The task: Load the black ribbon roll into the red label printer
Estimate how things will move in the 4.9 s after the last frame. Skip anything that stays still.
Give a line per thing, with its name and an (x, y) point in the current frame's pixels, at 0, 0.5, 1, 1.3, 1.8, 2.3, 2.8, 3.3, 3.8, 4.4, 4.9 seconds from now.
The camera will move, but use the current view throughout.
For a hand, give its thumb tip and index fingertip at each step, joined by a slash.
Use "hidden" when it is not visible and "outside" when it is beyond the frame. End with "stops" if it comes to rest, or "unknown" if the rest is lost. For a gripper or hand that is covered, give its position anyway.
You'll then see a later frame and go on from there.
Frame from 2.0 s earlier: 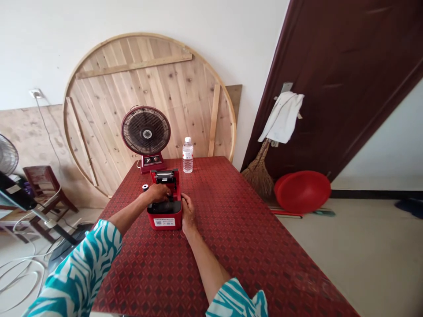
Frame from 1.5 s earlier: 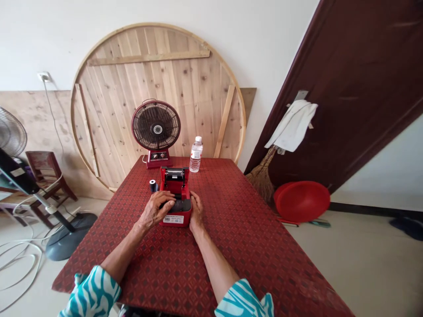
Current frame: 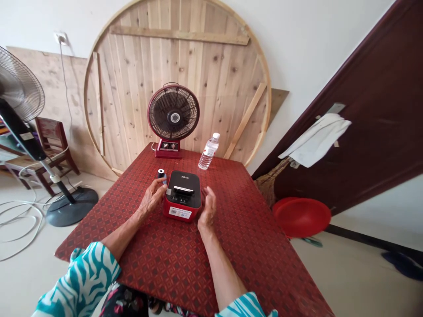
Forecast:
black ribbon roll with white core: (183, 189) (183, 189) (183, 189) (183, 189) (183, 188) (186, 186) (154, 176) (158, 181) stops
black ribbon roll with white core: (161, 174) (161, 174) (161, 174) (161, 174) (161, 174) (161, 174) (161, 174) (161, 174) (161, 166) (192, 183) (196, 189)
left hand: (166, 185)/(167, 180) (168, 189)/(168, 181) (168, 191)/(168, 183) (168, 190)/(168, 182) (182, 184)/(186, 186) (180, 185)/(187, 187) (153, 177)/(152, 167) (154, 170)/(154, 167) (159, 168)/(158, 167) (184, 186)/(187, 181) (188, 184)/(188, 182)

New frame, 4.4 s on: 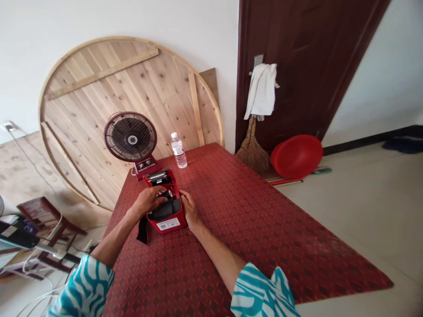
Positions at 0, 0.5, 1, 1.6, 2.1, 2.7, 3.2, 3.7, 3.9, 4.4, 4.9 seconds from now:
left hand: (165, 200)/(168, 193) (165, 196)/(168, 194) (166, 221)/(167, 212) (164, 221)/(162, 212) (165, 222)/(155, 206) (163, 221)/(151, 205) (146, 208)/(151, 208) (152, 211)/(149, 212) (153, 211)/(148, 211) (154, 212)/(150, 210) (160, 199)/(163, 199)
right hand: (183, 196)/(179, 192) (183, 195)/(179, 191) (183, 187)/(181, 182) (180, 190)/(173, 190) (182, 198)/(174, 192) (186, 198)/(181, 193) stops

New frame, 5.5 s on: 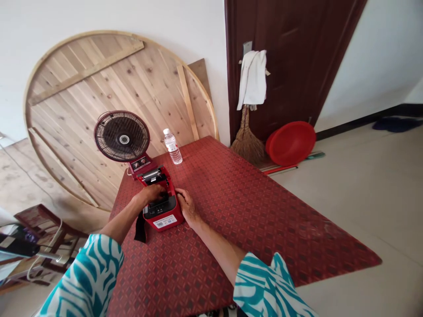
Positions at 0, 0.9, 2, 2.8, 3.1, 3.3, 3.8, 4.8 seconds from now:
black ribbon roll with white core: (130, 211) (130, 211) (135, 210) (157, 191) (122, 216) (78, 237) (98, 233) (161, 196)
black ribbon roll with white core: (161, 195) (134, 194) (139, 199) stops
left hand: (160, 198)/(166, 199) (137, 197)/(137, 192) (142, 214)/(139, 210) (154, 197)/(156, 188) (122, 222)/(127, 212) (84, 243)/(93, 234) (95, 237)/(107, 225) (159, 200)/(162, 195)

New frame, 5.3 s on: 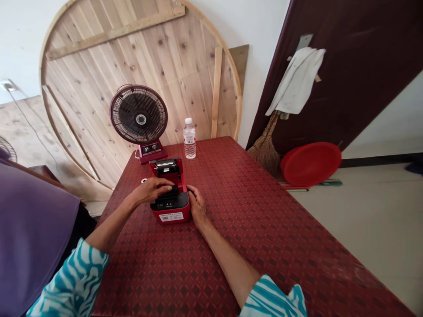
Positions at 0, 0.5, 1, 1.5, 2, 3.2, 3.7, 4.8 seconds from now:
left hand: (170, 190)/(174, 189) (166, 212)/(170, 204) (165, 215)/(169, 205) (165, 216)/(170, 205) (165, 215)/(168, 205) (152, 203)/(157, 193) (150, 198)/(151, 196) (155, 200)/(149, 199)
right hand: (190, 192)/(186, 186) (184, 186)/(175, 187) (183, 183)/(177, 186) (177, 187)/(170, 191) (166, 187)/(161, 191) (189, 192)/(183, 180) (200, 187)/(198, 181) (195, 189)/(191, 184)

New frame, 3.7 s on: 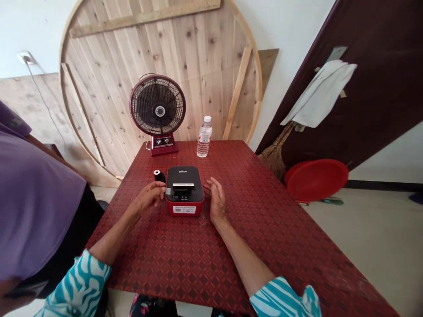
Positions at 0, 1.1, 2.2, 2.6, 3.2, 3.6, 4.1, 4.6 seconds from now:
black ribbon roll with white core: hidden (184, 186) (186, 178) (148, 179) hidden hidden hidden (148, 183)
black ribbon roll with white core: (157, 175) (157, 175) (157, 175) (157, 175) (158, 176) (152, 169) (185, 178) (183, 184)
left hand: (166, 188)/(164, 186) (170, 191)/(162, 189) (181, 181)/(186, 176) (149, 183)/(147, 178) (156, 177)/(156, 172) (155, 168)/(155, 167) (185, 182)/(185, 176) (184, 186)/(188, 185)
right hand: (215, 184)/(211, 179) (209, 186)/(203, 181) (206, 186)/(200, 182) stops

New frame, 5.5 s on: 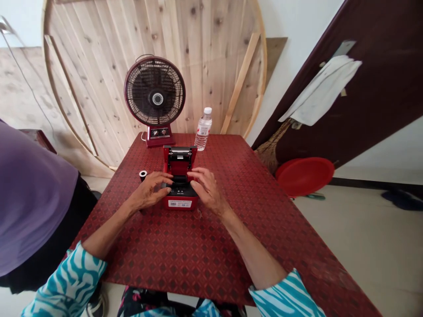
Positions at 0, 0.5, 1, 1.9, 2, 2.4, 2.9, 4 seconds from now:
left hand: (170, 189)/(173, 186) (170, 190)/(175, 184) (168, 190)/(173, 186) (155, 182)/(157, 176) (160, 183)/(159, 179) (165, 186)/(158, 181) (166, 188)/(157, 183) (181, 171)/(182, 173)
right hand: (193, 183)/(187, 177) (198, 178)/(191, 172) (203, 156)/(196, 151) (214, 180)/(210, 173) (212, 181)/(208, 175) (206, 181)/(202, 177) stops

